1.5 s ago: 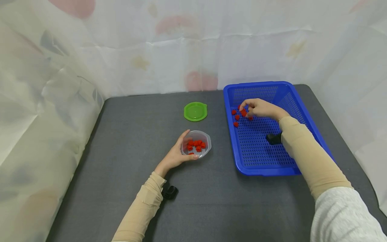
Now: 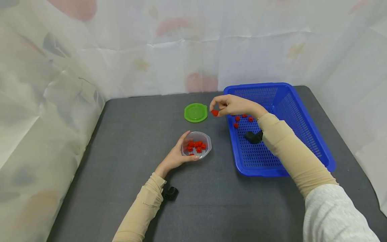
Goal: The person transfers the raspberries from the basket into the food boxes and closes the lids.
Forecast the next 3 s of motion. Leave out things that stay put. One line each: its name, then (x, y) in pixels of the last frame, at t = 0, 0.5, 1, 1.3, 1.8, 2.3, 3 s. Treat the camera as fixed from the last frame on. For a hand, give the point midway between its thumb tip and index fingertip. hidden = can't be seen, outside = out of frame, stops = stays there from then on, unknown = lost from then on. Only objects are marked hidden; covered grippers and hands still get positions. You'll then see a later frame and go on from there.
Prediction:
red raspberry: (215, 113) (201, 119) (194, 129) (195, 132) (196, 137) (196, 142) (196, 142)
right hand: (210, 113) (196, 119) (189, 129) (191, 132) (192, 136) (191, 137) (190, 133)

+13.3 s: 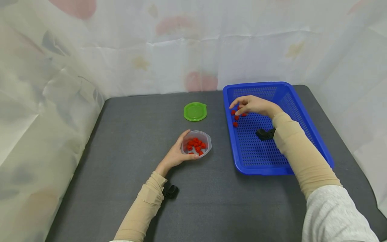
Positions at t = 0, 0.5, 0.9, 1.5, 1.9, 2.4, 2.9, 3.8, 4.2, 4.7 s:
red raspberry: (235, 124) (235, 124) (235, 124) (235, 124) (236, 125) (236, 125) (236, 124) (235, 115) (226, 115) (208, 122)
right hand: (229, 111) (234, 116) (233, 123) (232, 125) (233, 126) (233, 126) (234, 125) (231, 116) (221, 115) (203, 123)

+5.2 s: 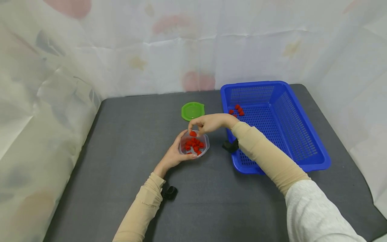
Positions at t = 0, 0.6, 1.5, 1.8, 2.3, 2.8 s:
red raspberry: (193, 134) (190, 142) stops
right hand: (189, 135) (186, 144) (188, 146) (187, 147) (187, 146) (189, 134)

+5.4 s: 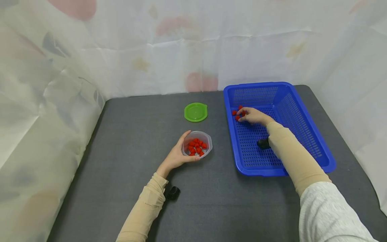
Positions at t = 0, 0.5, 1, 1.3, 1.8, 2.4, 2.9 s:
red raspberry: (238, 118) (238, 119) (238, 120) (238, 120) (238, 118) (240, 109) (235, 106)
right hand: (235, 118) (234, 120) (235, 121) (235, 121) (235, 119) (236, 110) (231, 107)

